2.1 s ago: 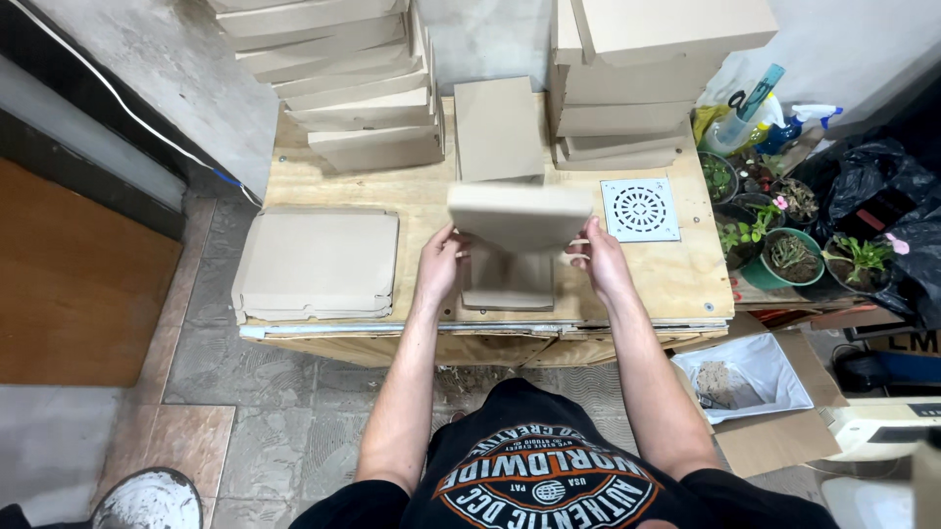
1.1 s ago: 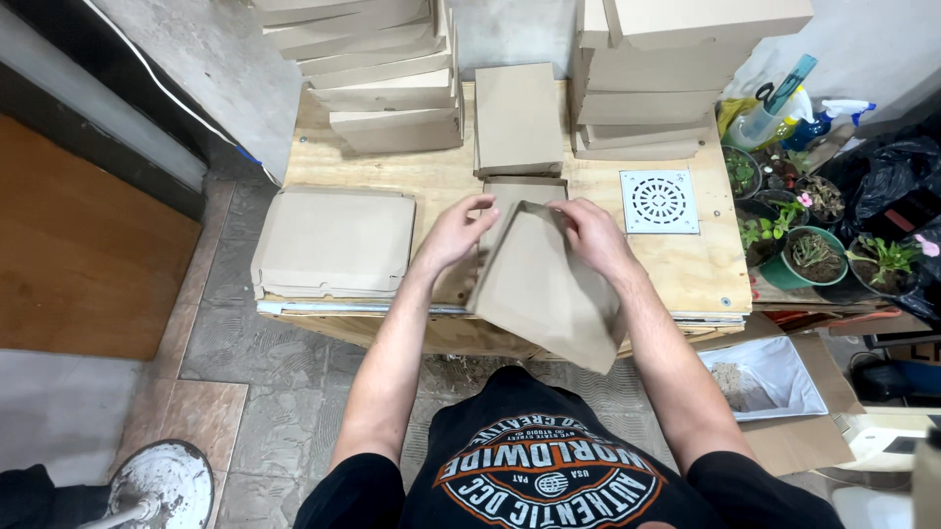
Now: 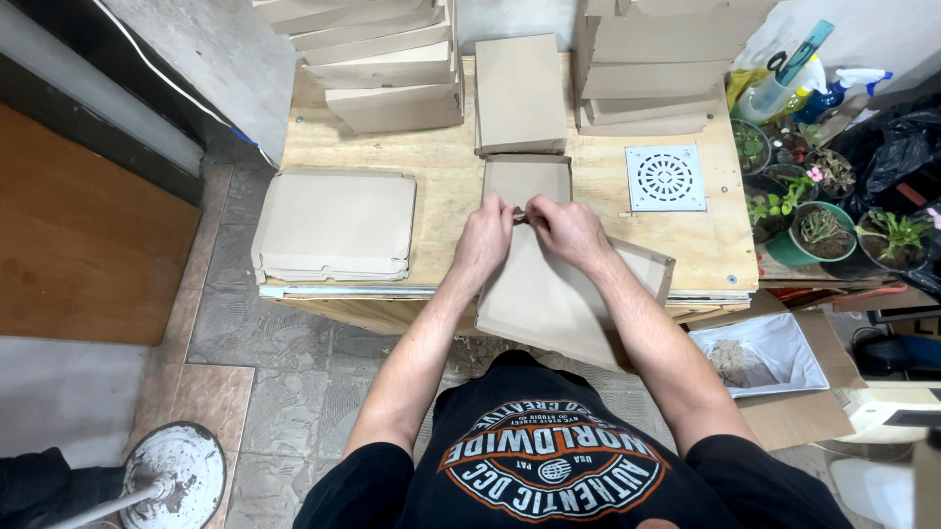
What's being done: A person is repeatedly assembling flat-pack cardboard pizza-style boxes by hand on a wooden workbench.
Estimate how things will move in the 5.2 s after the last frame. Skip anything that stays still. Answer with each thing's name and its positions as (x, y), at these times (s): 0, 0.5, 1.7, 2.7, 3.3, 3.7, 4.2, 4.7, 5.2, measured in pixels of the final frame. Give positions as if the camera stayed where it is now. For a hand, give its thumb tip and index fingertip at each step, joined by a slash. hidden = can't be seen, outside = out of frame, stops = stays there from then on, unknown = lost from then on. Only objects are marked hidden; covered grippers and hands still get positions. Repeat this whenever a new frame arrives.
cardboard box lid: (562, 297) (552, 258) (540, 308) (550, 244) (563, 302) (565, 297) (564, 300) (570, 295) (576, 298)
left hand: (509, 208)/(503, 218) (475, 204)/(472, 193) (511, 219)/(500, 222) (468, 223)/(472, 212) (499, 219)/(503, 223) (506, 225)/(500, 227) (511, 221)/(503, 225) (520, 222)/(509, 224) (520, 216)/(516, 220)
right hand: (537, 222)/(533, 216) (607, 199)/(610, 185) (526, 220)/(518, 213) (633, 185)/(632, 173) (530, 231)/(519, 230) (527, 226)/(518, 224) (528, 227)/(523, 223) (536, 227)/(533, 222) (543, 224)/(541, 220)

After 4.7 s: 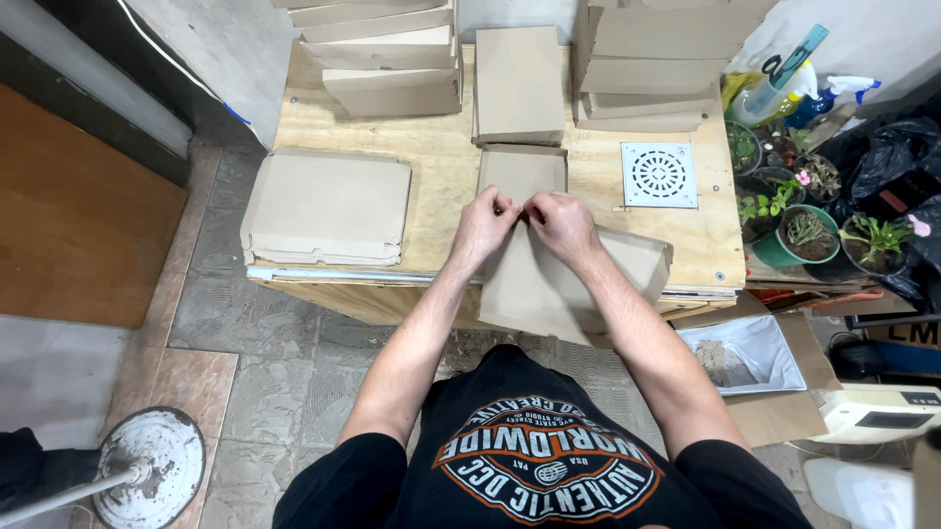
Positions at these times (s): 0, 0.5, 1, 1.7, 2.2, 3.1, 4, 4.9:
cardboard box lid: (565, 284) (571, 287) (583, 245) (565, 296) (522, 281) (367, 155) (331, 199) (336, 199)
left hand: (518, 209)/(508, 211) (518, 203)/(514, 207) (518, 204)/(506, 195) (512, 203)/(514, 205) (470, 192)/(464, 200) (320, 174)/(344, 178) (278, 206)/(267, 190) (314, 193)/(286, 180)
right hand: (533, 215)/(531, 210) (540, 213)/(538, 209) (635, 173)/(641, 161) (541, 208)/(529, 208) (492, 194)/(486, 197) (411, 94)/(403, 95) (404, 230)/(393, 225) (377, 245)/(394, 210)

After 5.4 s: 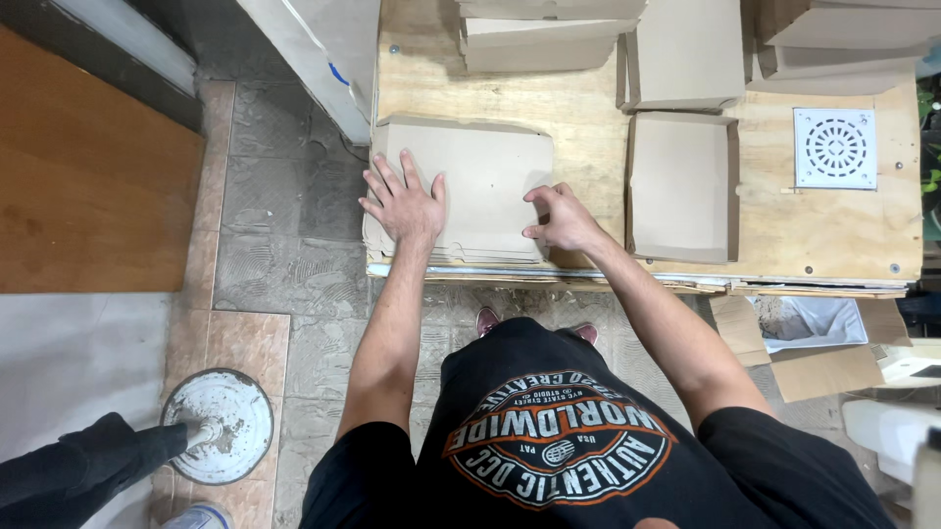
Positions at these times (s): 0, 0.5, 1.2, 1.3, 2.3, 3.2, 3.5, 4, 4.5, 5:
cardboard box tray: (682, 187) (682, 187) (682, 187) (682, 187) (682, 187) (682, 187) (682, 187) (682, 187) (723, 234) (822, 295)
left hand: (440, 175)/(404, 156) (435, 170)/(393, 155) (432, 169)/(390, 150) (434, 176)/(397, 155) (470, 256)/(470, 207) (449, 239)/(475, 207) (492, 223)/(477, 199) (574, 186)/(559, 187) (677, 189)/(665, 189) (765, 200)/(753, 200)
right hand: (524, 235)/(527, 200) (522, 241)/(524, 197) (530, 231)/(528, 206) (533, 225)/(530, 204) (501, 187)/(504, 170) (444, 177)/(450, 113) (487, 185)/(477, 154) (693, 171)/(700, 155) (730, 168)/(725, 143) (789, 215)/(782, 200)

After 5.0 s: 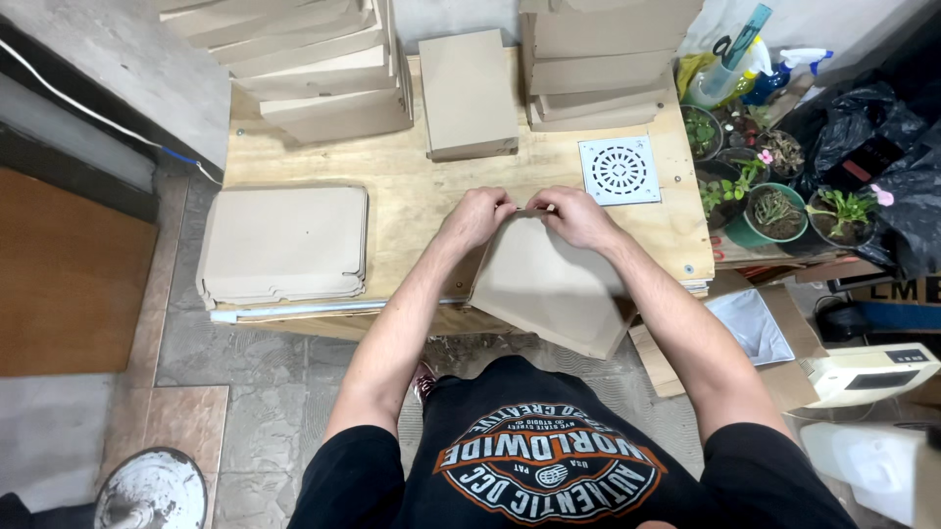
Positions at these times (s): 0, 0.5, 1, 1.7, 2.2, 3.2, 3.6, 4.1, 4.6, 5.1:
cardboard box tray: (553, 284) (543, 303) (513, 315) (511, 313) (514, 274) (500, 309) (491, 316) (493, 280) (510, 252) (532, 297)
left hand: (512, 209)/(508, 211) (497, 230)/(489, 231) (467, 235)/(458, 235) (458, 239)/(450, 241) (429, 220)/(426, 223) (437, 219)/(443, 220) (445, 226)/(440, 229) (444, 233)/(446, 237) (421, 237)/(423, 223) (444, 232)/(449, 229)
right hand: (540, 220)/(529, 208) (526, 235)/(515, 227) (498, 247)/(482, 237) (487, 247)/(474, 238) (536, 217)/(535, 191) (474, 226)/(465, 228) (473, 230)/(462, 230) (524, 199)/(515, 193) (578, 201)/(581, 182) (472, 242)/(468, 243)

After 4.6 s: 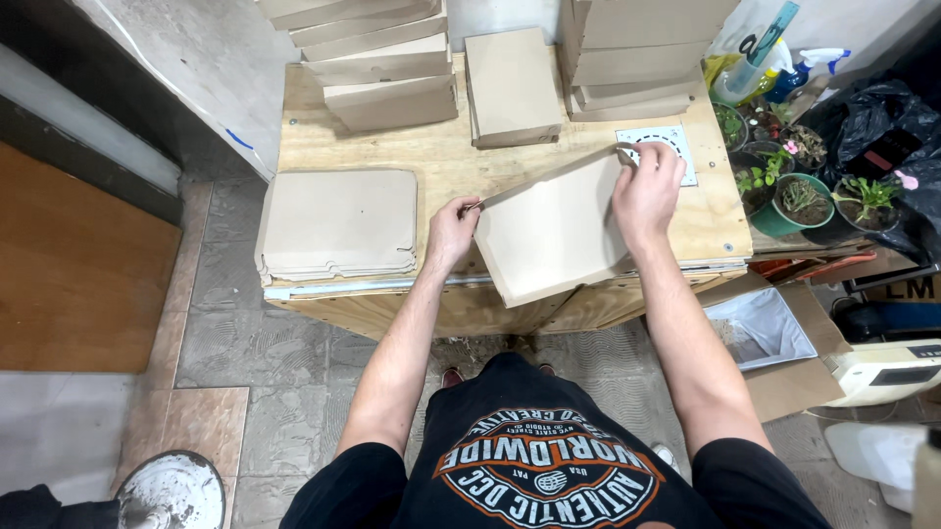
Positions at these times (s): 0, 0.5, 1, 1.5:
cardboard box tray: (559, 228) (582, 269) (581, 268) (562, 238)
left hand: (477, 210)/(477, 198) (502, 203)/(505, 202) (504, 204)/(499, 212) (496, 197)/(478, 195)
right hand: (632, 171)/(637, 152) (531, 211)/(526, 212) (529, 211)/(526, 212) (581, 165)/(575, 152)

